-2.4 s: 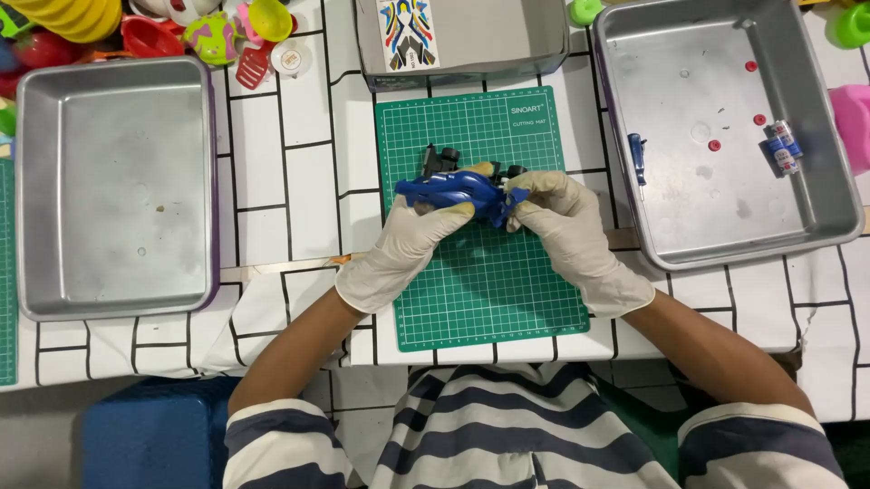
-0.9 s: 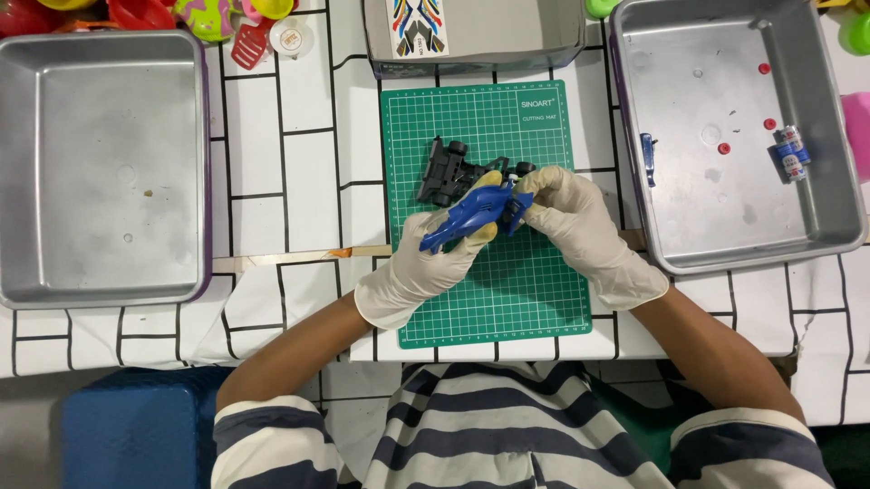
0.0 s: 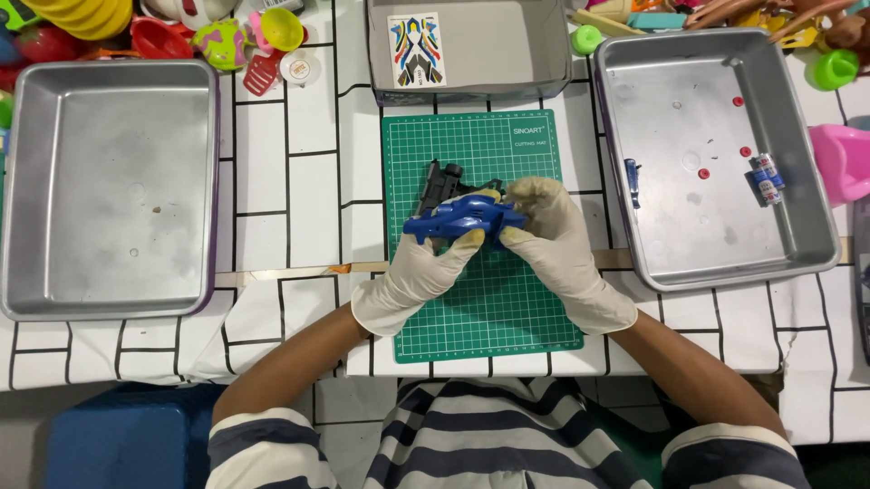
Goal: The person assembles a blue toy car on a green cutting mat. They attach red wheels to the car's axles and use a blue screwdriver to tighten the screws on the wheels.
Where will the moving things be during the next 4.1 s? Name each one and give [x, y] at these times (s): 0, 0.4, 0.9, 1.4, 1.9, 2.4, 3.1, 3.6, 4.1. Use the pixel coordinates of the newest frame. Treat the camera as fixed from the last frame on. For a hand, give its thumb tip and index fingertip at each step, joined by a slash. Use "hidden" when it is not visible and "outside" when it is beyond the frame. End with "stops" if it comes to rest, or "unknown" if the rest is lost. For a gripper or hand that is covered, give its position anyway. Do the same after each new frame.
blue toy car body shell: [465, 219] [474, 221] [479, 273] [478, 269] [464, 220] [526, 176] [479, 204] [493, 206] [508, 184]
black toy car chassis: [455, 187] [455, 187] [455, 187] [455, 187] [455, 187] [455, 187] [469, 214] [489, 217] [524, 184]
left hand: [485, 233]/[476, 181] [481, 223]/[471, 175] [477, 263]/[458, 220] [484, 271]/[459, 235] [484, 237]/[466, 221] [457, 232]/[439, 145] [453, 242]/[442, 153] [468, 233]/[480, 188] [494, 237]/[487, 153]
right hand: [494, 232]/[513, 189] [506, 250]/[514, 218] [520, 269]/[497, 258] [529, 275]/[518, 253] [525, 260]/[523, 170] [540, 210]/[553, 165] [518, 227]/[498, 191] [540, 189]/[569, 185] [521, 191]/[575, 159]

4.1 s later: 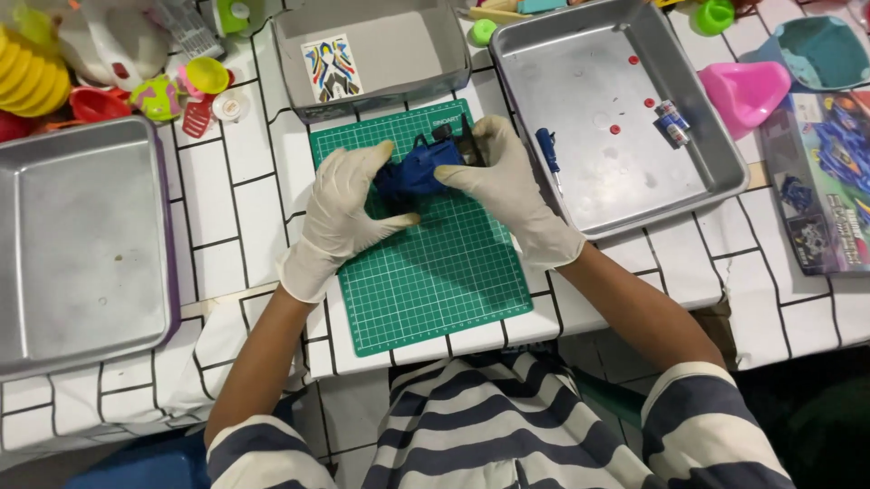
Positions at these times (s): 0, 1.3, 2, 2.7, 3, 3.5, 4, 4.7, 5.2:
blue toy car body shell: [419, 170] [420, 203] [399, 189] [397, 191] [396, 198] [398, 204] [392, 197] [397, 228] [402, 211]
black toy car chassis: [428, 166] [408, 187] [384, 176] [384, 177] [386, 182] [393, 183] [379, 180] [386, 214] [391, 200]
small blue plastic clip: [549, 136] [549, 136] [548, 139] [412, 172] hidden hidden hidden hidden hidden
left hand: [422, 222]/[392, 146] [421, 212]/[407, 164] [391, 205]/[376, 154] [399, 201]/[379, 155] [402, 200]/[381, 157] [399, 200]/[383, 160] [393, 209]/[373, 157] [411, 227]/[398, 181] [423, 214]/[402, 175]
right hand: [429, 174]/[472, 136] [432, 192]/[441, 166] [555, 153]/[551, 137] [417, 182]/[412, 145] [410, 178]/[397, 159] [407, 178]/[421, 142] [414, 183]/[428, 131] [403, 212]/[390, 183] [410, 192]/[401, 160]

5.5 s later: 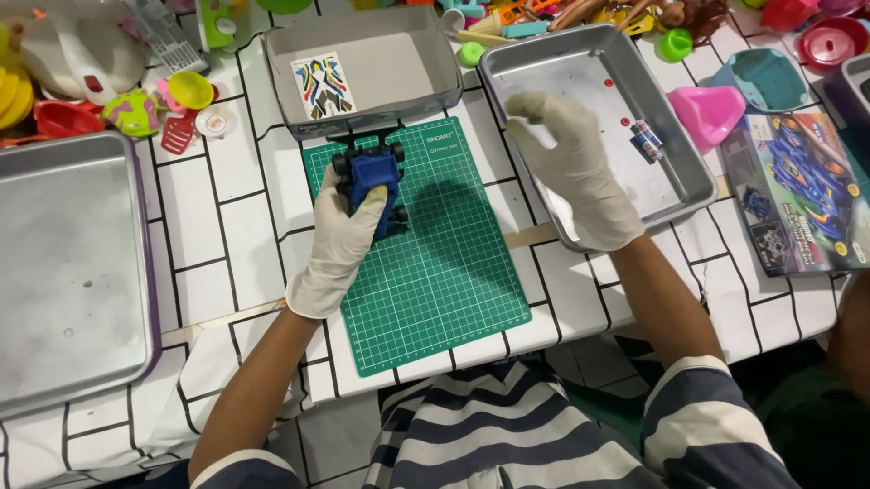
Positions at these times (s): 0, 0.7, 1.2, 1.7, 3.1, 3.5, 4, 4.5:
blue toy car body shell: [374, 183] [381, 191] [400, 190] [429, 210] [411, 230] stops
black toy car chassis: [370, 187] [382, 200] [396, 196] [430, 216] [410, 235] stops
left hand: [387, 184]/[369, 168] [379, 179]/[376, 177] [405, 208]/[379, 166] [404, 209]/[417, 187] [423, 226]/[413, 206] stops
right hand: [504, 122]/[502, 105] [611, 131]/[601, 120] [478, 196]/[480, 166] [443, 217]/[458, 198] [454, 188]/[458, 169] [450, 189]/[457, 172] [447, 190]/[448, 174] [443, 191]/[445, 175]

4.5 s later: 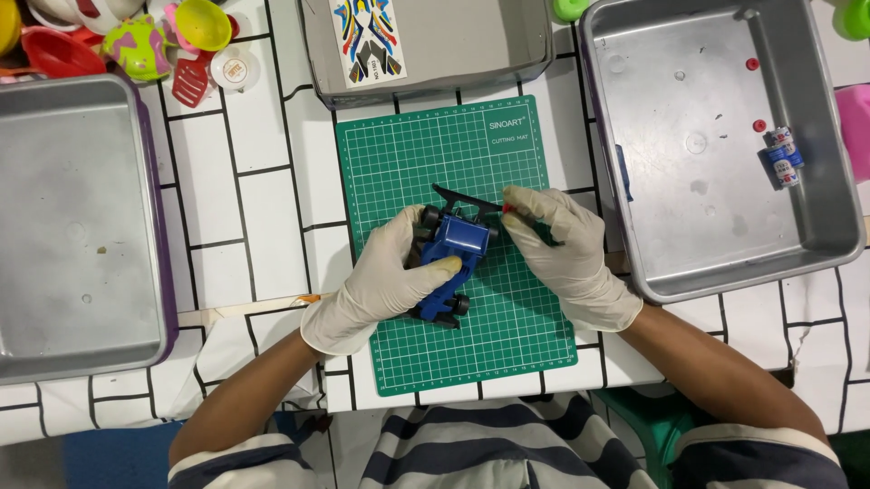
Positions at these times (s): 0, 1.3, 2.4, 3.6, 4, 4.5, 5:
blue toy car body shell: [450, 261] [425, 219] [417, 222] stops
black toy car chassis: [447, 264] [425, 224] [418, 230] stops
small red roller wheel: [507, 208] [438, 134] [420, 139] stops
small red roller wheel: [760, 125] hidden [487, 276] [483, 278] [482, 278] hidden hidden
left hand: [462, 263]/[451, 224] [418, 210]/[411, 184] [422, 216]/[403, 188] [420, 219]/[408, 189] [425, 215]/[407, 188] [426, 218]/[407, 189] [420, 213]/[403, 190]
right hand: [499, 208]/[506, 190] [777, 112]/[767, 101] [485, 276]/[483, 263] [484, 280]/[478, 267] [493, 279]/[479, 266] [491, 275]/[483, 264] [488, 272]/[478, 256]

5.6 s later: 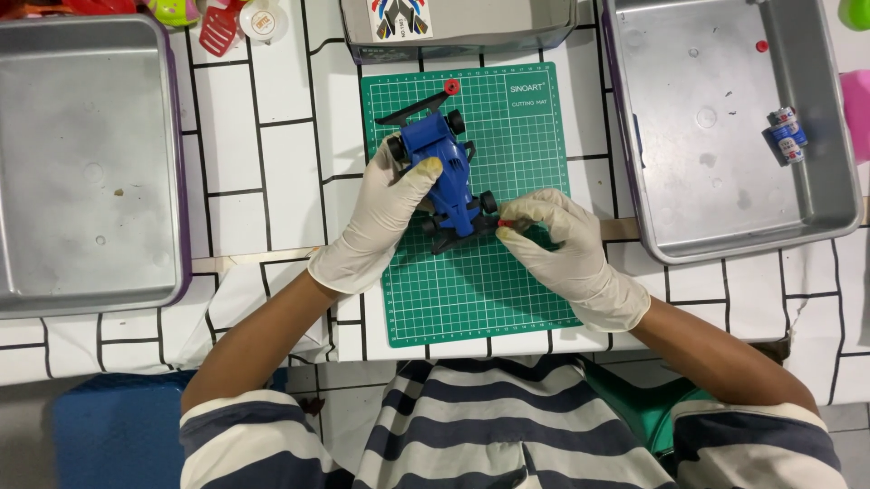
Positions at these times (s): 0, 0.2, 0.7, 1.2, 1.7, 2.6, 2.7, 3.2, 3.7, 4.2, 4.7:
blue toy car body shell: [442, 171] [441, 171] [438, 165] [434, 167] [435, 166] [437, 163] [438, 164] [443, 172] [458, 215] [482, 271] [481, 267]
black toy car chassis: [442, 178] [441, 178] [438, 172] [433, 173] [435, 172] [436, 170] [437, 171] [442, 178] [457, 218] [479, 275] [478, 271]
small red roller wheel: [451, 87] [452, 87] [453, 81] [449, 82] [452, 82] [454, 79] [454, 81] [461, 86] [514, 146] [561, 271] [561, 267]
small red roller wheel: [504, 224] [502, 227] [500, 221] [497, 217] [494, 214] [496, 219] [497, 221] [502, 228] [480, 286] [441, 337] [437, 331]
small red roller wheel: hidden hidden hidden hidden hidden hidden hidden hidden [683, 91] [545, 180] [526, 204]
blue and silver AA battery: [784, 139] [784, 139] [784, 139] [784, 139] [784, 139] [784, 139] [784, 139] [762, 169] [764, 131] [771, 18] [771, 18]
blue and silver AA battery: [795, 128] [795, 128] [795, 128] [795, 128] [795, 128] [770, 166] [767, 169] [756, 187] [767, 159] [783, 122] [783, 122]
left hand: [448, 160]/[431, 138] [446, 156]/[431, 135] [439, 146]/[426, 131] [429, 150]/[423, 134] [434, 147]/[427, 131] [431, 150]/[420, 132] [431, 152]/[423, 130] [444, 155]/[428, 139] [478, 208]/[459, 164] [501, 271]/[476, 246] [509, 287]/[452, 232]
right hand: [495, 223]/[501, 209] [488, 234]/[500, 215] [557, 214]/[563, 205] [508, 230]/[526, 207] [489, 228]/[502, 196] [819, 97]/[802, 107] [806, 99]/[783, 89] [815, 93]/[806, 89] [700, 101]/[688, 77] [551, 182]/[537, 159] [531, 204]/[519, 192]

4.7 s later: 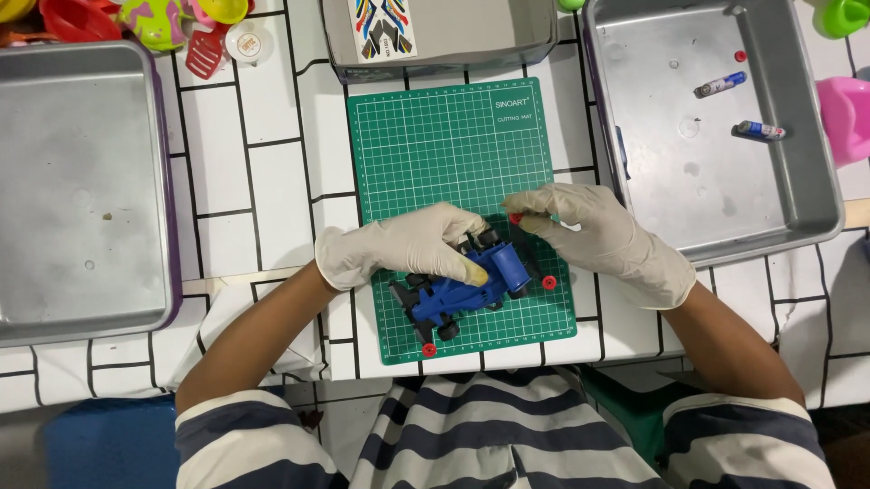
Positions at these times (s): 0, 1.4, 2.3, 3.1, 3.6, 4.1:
blue toy car body shell: [470, 284] [470, 272] [443, 165] [436, 153] stops
black toy car chassis: [468, 288] [471, 276] [443, 171] [435, 160] stops
small red roller wheel: [549, 283] [554, 256] [362, 138] [353, 142] stops
small red roller wheel: [428, 349] [446, 348] [517, 195] [508, 171] stops
small red roller wheel: [515, 217] [501, 193] [423, 83] [400, 84] stops
small red roller wheel: [739, 56] [739, 56] [638, 96] [471, 228] [464, 236] [466, 234]
left hand: [499, 303]/[441, 249] [492, 280]/[464, 243] [432, 160]/[441, 143] [428, 146]/[422, 140] [437, 148]/[428, 150] [433, 147]/[424, 152]
right hand: [520, 217]/[508, 206] [644, 117]/[643, 107] [637, 95]/[646, 67] [470, 236]/[474, 202] [467, 233]/[458, 222] [469, 236]/[472, 218]

